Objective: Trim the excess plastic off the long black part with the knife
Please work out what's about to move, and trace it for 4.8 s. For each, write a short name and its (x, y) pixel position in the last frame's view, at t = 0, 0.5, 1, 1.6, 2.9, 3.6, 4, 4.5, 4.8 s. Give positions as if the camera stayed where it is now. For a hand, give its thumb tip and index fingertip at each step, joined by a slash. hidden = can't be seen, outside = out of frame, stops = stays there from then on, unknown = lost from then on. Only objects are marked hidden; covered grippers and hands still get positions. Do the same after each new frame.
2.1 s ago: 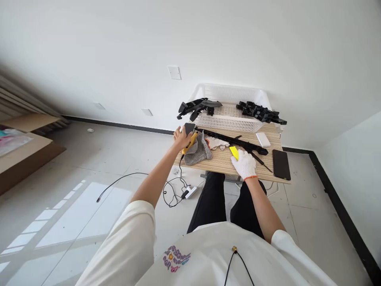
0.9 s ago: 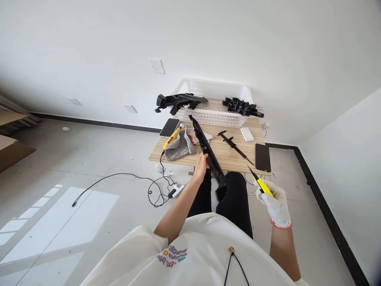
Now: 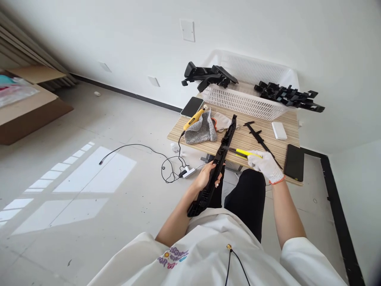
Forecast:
yellow utility knife: (244, 153) (243, 151) (241, 159) (240, 161) (238, 159) stops
left hand: (218, 163)/(225, 163) (216, 163)/(224, 164) (216, 161)/(224, 164) (216, 159)/(224, 163) stops

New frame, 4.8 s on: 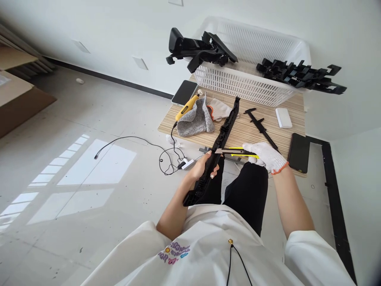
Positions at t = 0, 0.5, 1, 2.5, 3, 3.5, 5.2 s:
long black plastic part: (215, 152) (215, 152) (216, 151) (216, 151) (216, 152) (215, 153) (240, 89)
yellow utility knife: (237, 152) (235, 151) (238, 152) (237, 152) (238, 153) (239, 154) (266, 139)
left hand: (213, 150)/(223, 157) (213, 151)/(223, 158) (213, 151)/(222, 157) (214, 151)/(222, 157) (214, 151)/(222, 156) (210, 157)/(218, 165) (237, 133)/(235, 122)

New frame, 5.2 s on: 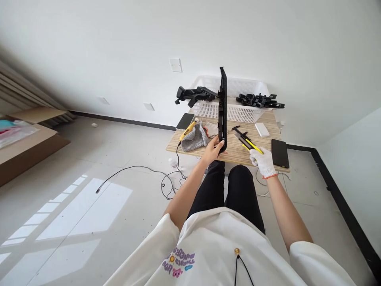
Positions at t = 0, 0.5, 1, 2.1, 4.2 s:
long black plastic part: (223, 113) (228, 107) (224, 103) (224, 101) (228, 101)
yellow utility knife: (249, 144) (241, 142) (241, 144) stops
left hand: (226, 142)/(224, 135) (228, 146)/(223, 130) (225, 136)/(222, 141) (229, 143)/(220, 142) (219, 133)/(223, 141)
right hand: (248, 150)/(252, 152) (242, 147)/(243, 147) (241, 147)/(243, 146) (242, 147)/(243, 147) (241, 150)/(242, 149)

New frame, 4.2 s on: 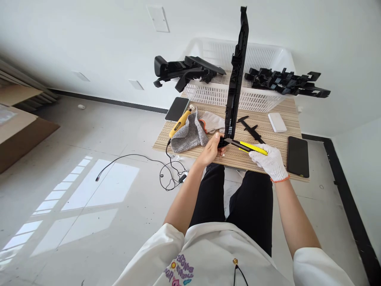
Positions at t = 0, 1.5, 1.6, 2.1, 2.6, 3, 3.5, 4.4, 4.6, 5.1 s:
right hand: (248, 153)/(249, 149) (248, 154)/(249, 151) (248, 154)/(249, 152) (248, 154)/(252, 154) (249, 153)/(251, 152) (249, 154)/(251, 153) (249, 154)/(254, 157) stops

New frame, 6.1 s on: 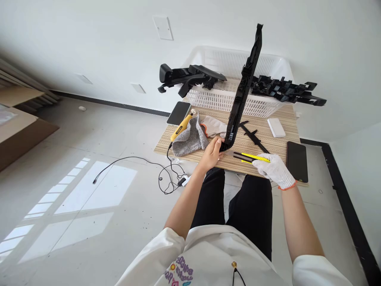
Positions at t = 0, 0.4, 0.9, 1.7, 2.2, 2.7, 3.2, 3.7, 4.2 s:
long black plastic part: (242, 91) (241, 89) (241, 89) (244, 87) (244, 87) (246, 89) (248, 92) (245, 90) (230, 102)
yellow utility knife: (249, 158) (250, 158) (252, 158) (254, 157) (256, 157) (249, 149) (247, 151) (255, 144) (252, 147)
left hand: (221, 138)/(224, 144) (221, 139)/(224, 143) (220, 137)/(224, 143) (222, 136)/(225, 141) (223, 137)/(225, 142) (227, 141)/(227, 143) (225, 139)/(227, 143) (225, 140)/(226, 144) (228, 144)/(223, 142)
right hand: (251, 163)/(256, 165) (251, 162)/(257, 166) (253, 164)/(258, 167) (255, 161)/(257, 166) (257, 161)/(259, 166) (250, 154)/(252, 157) (248, 156)/(250, 156) (256, 149)/(258, 153) (253, 152)/(256, 154)

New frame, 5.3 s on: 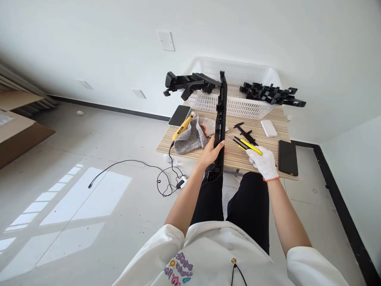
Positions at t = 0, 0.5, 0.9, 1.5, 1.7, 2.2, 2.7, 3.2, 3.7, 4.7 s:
long black plastic part: (220, 127) (219, 131) (220, 129) (226, 128) (226, 131) (227, 129) (218, 129) (221, 134) (217, 139) (218, 156)
yellow utility knife: (246, 145) (247, 152) (247, 152) (250, 147) (251, 149) (246, 153) (250, 152) (246, 153) (241, 141) (244, 142)
right hand: (246, 151)/(248, 151) (258, 148)/(255, 158) (260, 146)/(257, 156) (261, 143)/(260, 153) (261, 143)/(260, 154) (254, 144)/(255, 154) (258, 149)/(259, 161) (247, 154)/(248, 157) (244, 144)/(246, 144) (247, 142)/(248, 145)

